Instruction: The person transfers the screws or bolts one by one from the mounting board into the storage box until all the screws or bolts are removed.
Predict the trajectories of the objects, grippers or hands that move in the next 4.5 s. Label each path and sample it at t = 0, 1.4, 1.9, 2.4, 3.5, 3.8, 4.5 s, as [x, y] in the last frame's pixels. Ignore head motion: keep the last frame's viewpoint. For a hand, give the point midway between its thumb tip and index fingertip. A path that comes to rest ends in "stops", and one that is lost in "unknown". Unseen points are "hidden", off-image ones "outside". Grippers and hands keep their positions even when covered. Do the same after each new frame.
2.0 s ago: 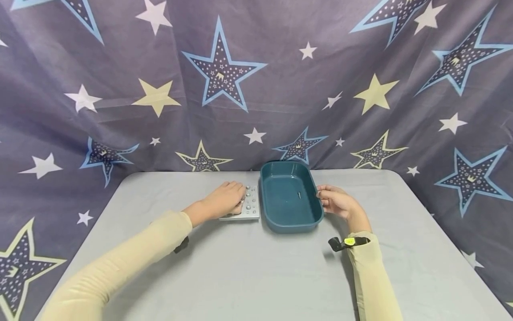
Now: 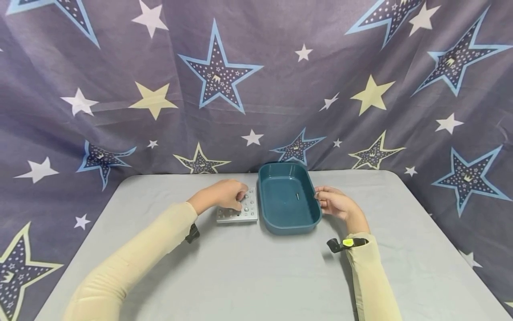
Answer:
large silver bolt: [240, 202] [241, 201] [241, 194] [250, 185] [274, 173] [280, 171] [290, 176]
left hand: [233, 203] [233, 202] [234, 193] [242, 184] [265, 171] [270, 171] [282, 176]

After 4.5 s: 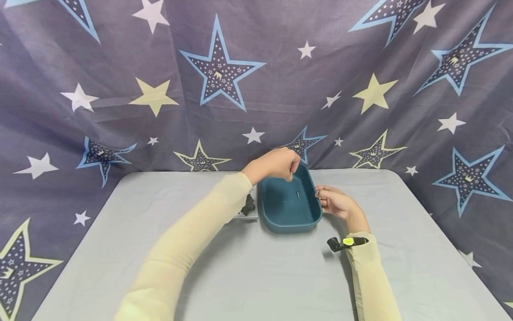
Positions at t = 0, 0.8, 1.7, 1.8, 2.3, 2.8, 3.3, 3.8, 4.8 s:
large silver bolt: [291, 175] [294, 184] [294, 194] [294, 195] [293, 196] [294, 196] stops
left hand: [283, 174] [286, 180] [288, 188] [287, 188] [286, 190] [287, 191] [287, 192] [284, 191] [284, 188]

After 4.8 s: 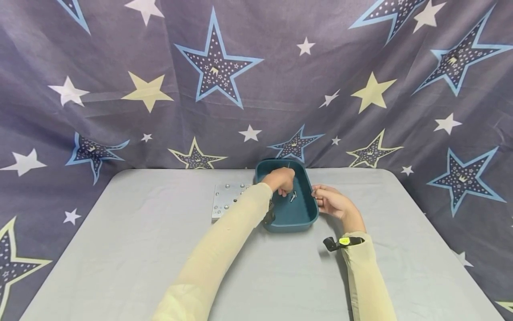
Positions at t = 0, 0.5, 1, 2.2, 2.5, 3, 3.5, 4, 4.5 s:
left hand: [281, 186] [282, 187] [274, 177] [238, 185] [232, 185] [221, 189] [212, 194] stops

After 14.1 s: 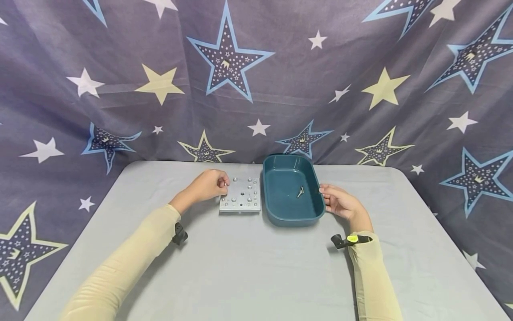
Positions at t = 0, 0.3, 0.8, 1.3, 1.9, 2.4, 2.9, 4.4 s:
left hand: [219, 187] [220, 187] [220, 188] [221, 187] [219, 188] [220, 188] [220, 187] [225, 178]

